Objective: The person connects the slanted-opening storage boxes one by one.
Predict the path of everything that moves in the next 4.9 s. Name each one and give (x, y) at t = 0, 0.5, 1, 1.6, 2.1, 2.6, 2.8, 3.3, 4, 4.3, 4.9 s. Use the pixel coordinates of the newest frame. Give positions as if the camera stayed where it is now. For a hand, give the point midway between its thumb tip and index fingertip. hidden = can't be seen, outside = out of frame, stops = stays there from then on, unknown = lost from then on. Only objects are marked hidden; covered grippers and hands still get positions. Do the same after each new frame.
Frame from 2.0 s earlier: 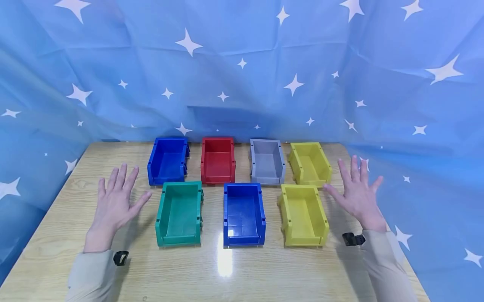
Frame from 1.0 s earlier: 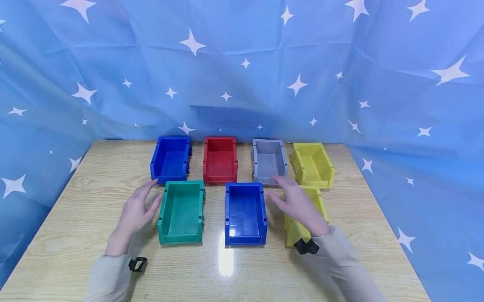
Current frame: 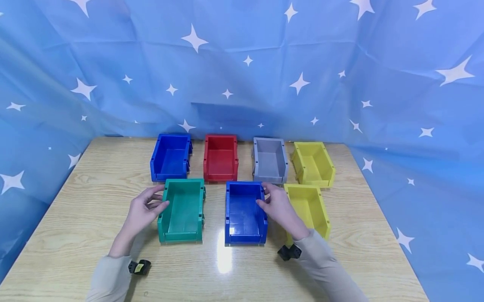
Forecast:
blue plastic storage bin: (246, 213) (245, 214) (241, 213) (241, 213) (241, 213) (241, 209) (239, 207) (232, 204) (228, 199) (225, 200) (225, 203)
right hand: (265, 192) (265, 192) (262, 197) (263, 198) (263, 195) (263, 191) (261, 188) (255, 184) (252, 181) (251, 182) (251, 186)

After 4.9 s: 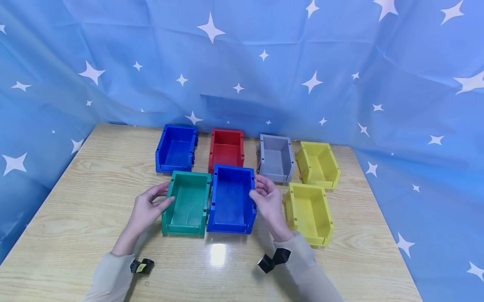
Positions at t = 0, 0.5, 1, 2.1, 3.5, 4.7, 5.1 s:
right hand: (258, 184) (259, 185) (258, 185) (258, 182) (248, 173) unknown

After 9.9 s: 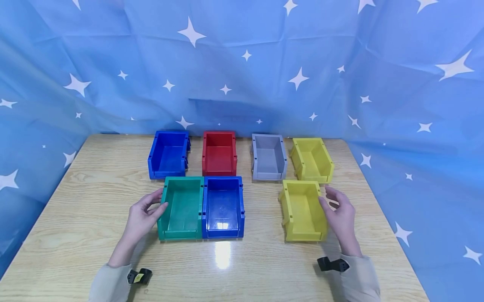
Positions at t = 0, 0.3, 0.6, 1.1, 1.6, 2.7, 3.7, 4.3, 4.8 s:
yellow plastic storage bin: (304, 211) (305, 210) (304, 210) (303, 210) (303, 208) (282, 202) (267, 199) stops
right hand: (330, 194) (330, 196) (328, 197) (328, 198) (329, 197) (307, 187) (293, 183) stops

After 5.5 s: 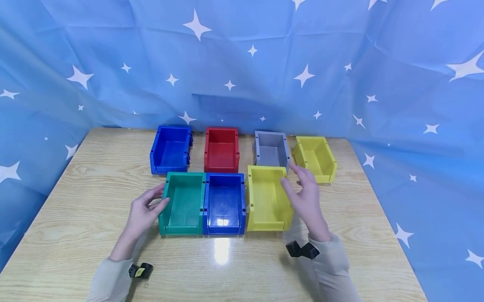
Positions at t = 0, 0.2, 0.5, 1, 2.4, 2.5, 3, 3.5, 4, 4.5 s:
right hand: (290, 173) (274, 172) (248, 176) unknown

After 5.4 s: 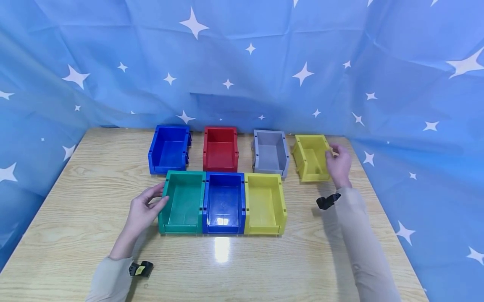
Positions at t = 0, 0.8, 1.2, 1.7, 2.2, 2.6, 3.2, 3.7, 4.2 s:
yellow plastic storage bin: (313, 158) (314, 158) (313, 159) (316, 162) (320, 165) (325, 169) (321, 187) (313, 198) (312, 197)
right hand: (335, 148) (337, 148) (335, 150) (340, 155) (347, 157) (353, 161) (348, 178) (339, 186) (338, 185)

